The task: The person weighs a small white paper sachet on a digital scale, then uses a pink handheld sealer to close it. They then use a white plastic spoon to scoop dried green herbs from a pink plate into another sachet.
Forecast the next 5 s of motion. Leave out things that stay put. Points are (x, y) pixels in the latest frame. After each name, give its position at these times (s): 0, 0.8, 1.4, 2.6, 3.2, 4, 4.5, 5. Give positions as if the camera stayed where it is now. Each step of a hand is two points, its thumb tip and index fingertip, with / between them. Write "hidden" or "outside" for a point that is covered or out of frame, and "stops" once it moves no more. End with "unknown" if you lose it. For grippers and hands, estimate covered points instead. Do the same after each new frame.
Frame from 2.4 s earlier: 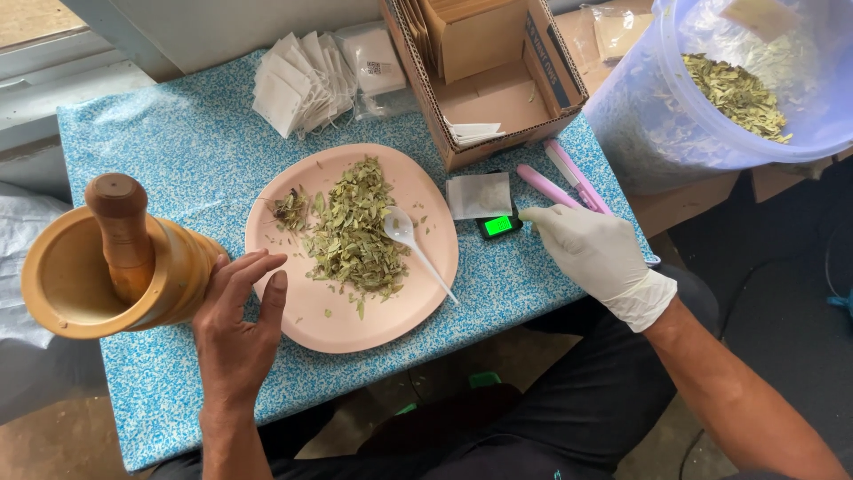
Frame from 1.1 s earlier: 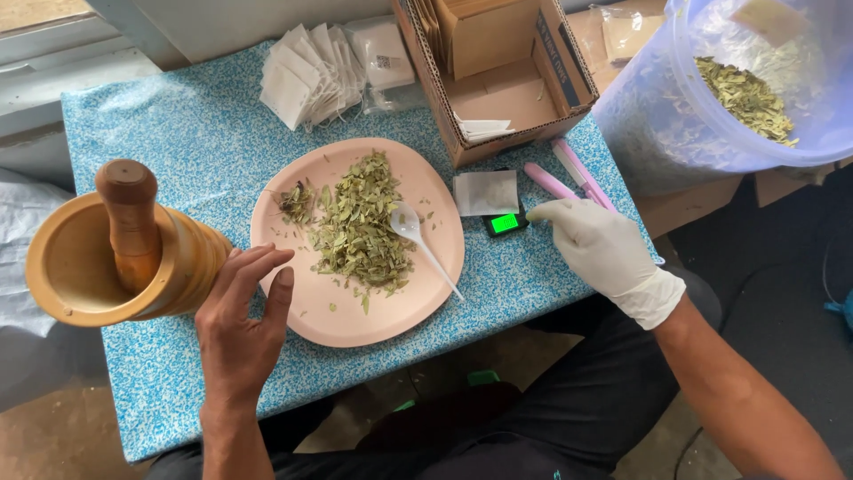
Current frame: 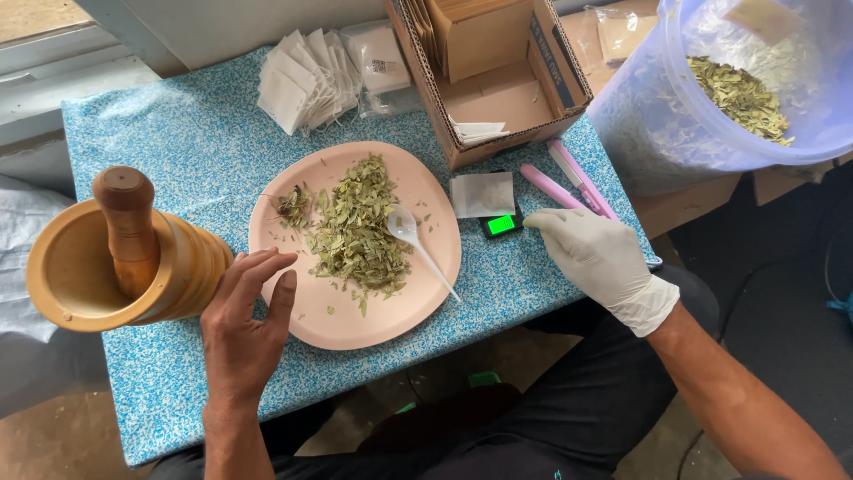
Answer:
right hand: (546, 222)/(530, 221) (542, 220)/(526, 213) (544, 216)/(518, 213) (545, 214)/(520, 215) (541, 214)/(526, 210) (546, 212)/(526, 214) (557, 204)/(549, 189) (545, 220)/(536, 209)

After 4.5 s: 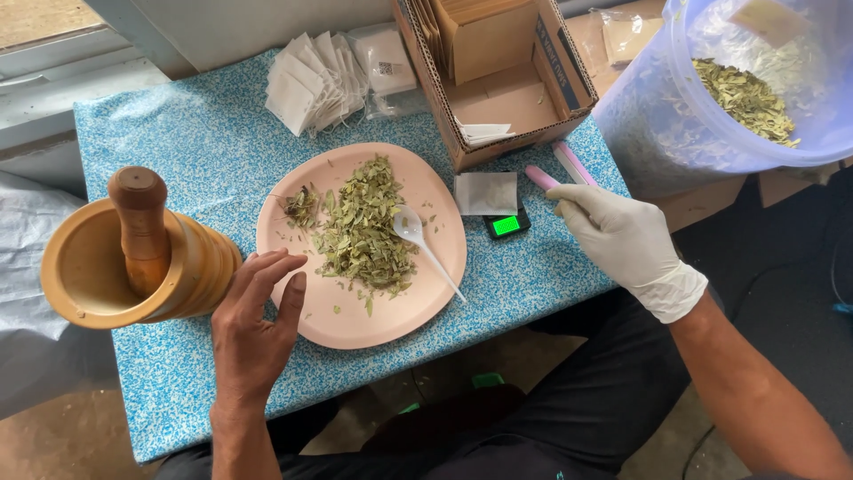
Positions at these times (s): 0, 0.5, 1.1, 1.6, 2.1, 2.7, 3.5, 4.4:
small white paper sachet: (486, 193) (486, 193) (486, 193) (486, 193) (480, 194) (489, 175) (491, 199) (491, 199)
right hand: (562, 205)/(553, 191) (549, 221)/(541, 211) (556, 216)/(538, 214) (544, 176)/(539, 177) (482, 195)/(484, 180) (501, 177)/(506, 173) (547, 174)/(558, 188) (597, 173)/(586, 162)

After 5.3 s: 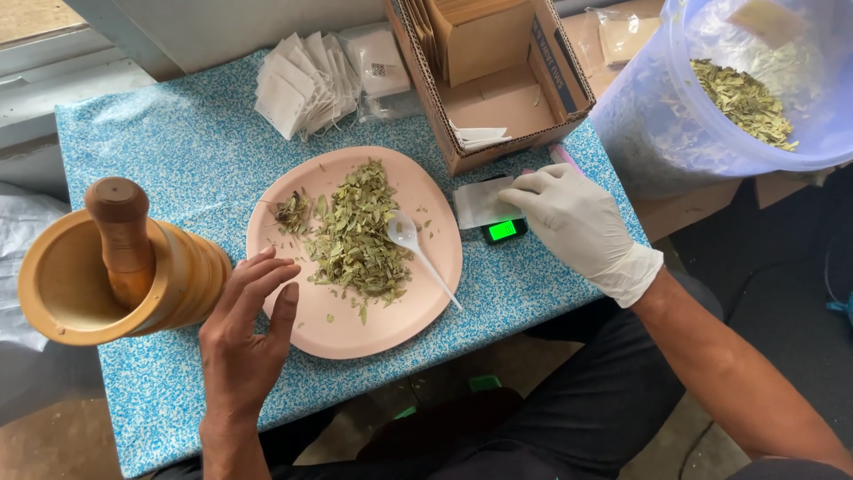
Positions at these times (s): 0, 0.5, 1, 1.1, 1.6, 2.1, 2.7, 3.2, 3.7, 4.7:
small white paper sachet: (488, 203) (487, 203) (483, 203) (482, 204) (504, 178) (487, 218) (487, 263) (498, 199) (503, 203) (510, 201)
left hand: (293, 288)/(297, 270) (295, 290)/(298, 271) (294, 290)/(300, 271) (294, 290)/(300, 271) (303, 286)/(309, 268) (481, 260)/(466, 215) (480, 261)/(489, 250) (359, 247)/(359, 210) (308, 272)/(315, 250) (267, 279)/(276, 265)
right hand: (530, 195)/(506, 197) (545, 188)/(535, 184) (486, 201)/(488, 192) (484, 198)/(487, 192) (513, 177)/(509, 176) (482, 225)/(483, 207) (495, 263)/(486, 238) (513, 193)/(501, 184) (515, 190)/(499, 181) (574, 206)/(554, 202)

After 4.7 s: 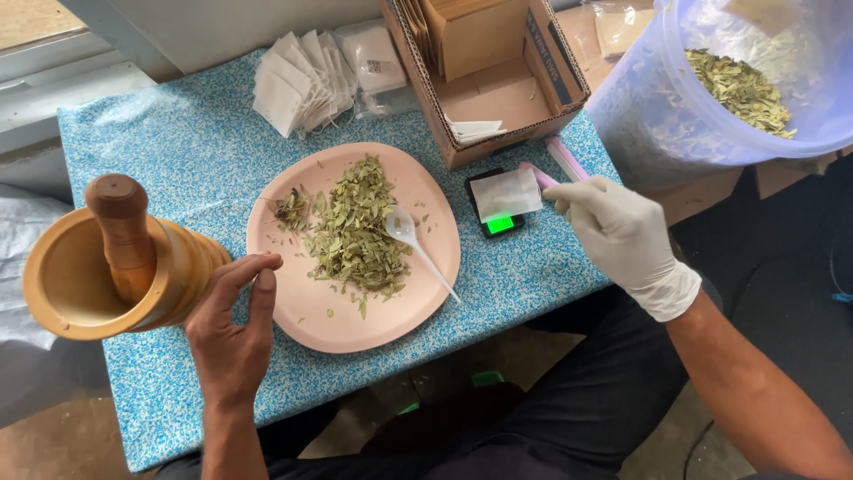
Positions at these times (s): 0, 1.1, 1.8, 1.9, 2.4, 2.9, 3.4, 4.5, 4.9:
left hand: (266, 274)/(275, 260) (278, 281)/(286, 269) stops
right hand: (570, 198)/(549, 194) (561, 227)/(527, 223) (560, 224)/(529, 222) (562, 224)/(528, 222) (568, 222)/(529, 222) (566, 222)/(529, 224) (564, 224)/(529, 223) (565, 220)/(523, 211) (564, 219)/(526, 214)

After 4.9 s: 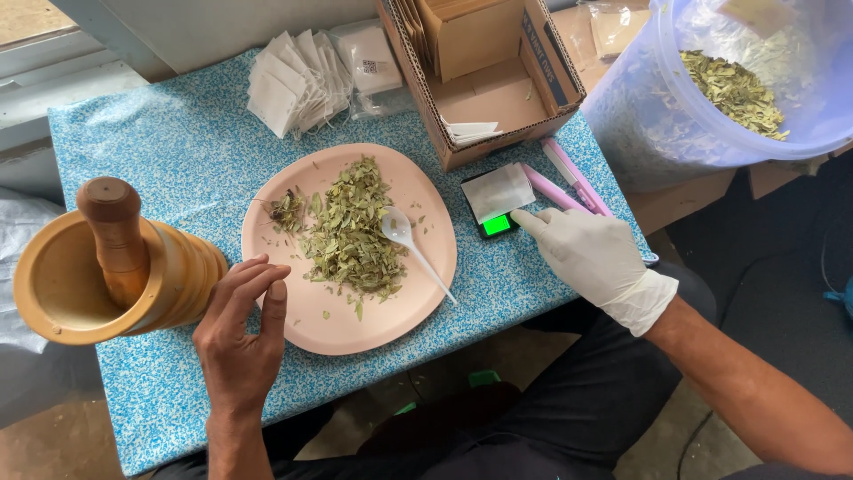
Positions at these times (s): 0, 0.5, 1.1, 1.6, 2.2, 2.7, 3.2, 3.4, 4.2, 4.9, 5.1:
right hand: (559, 219)/(520, 214) (568, 196)/(535, 199) (551, 217)/(515, 211) (550, 214)/(530, 213) (547, 219)/(519, 214) (551, 215)/(526, 220) (550, 213)/(527, 221) (550, 214)/(525, 219) (541, 220)/(517, 215) (557, 218)/(545, 214) (563, 201)/(548, 190)

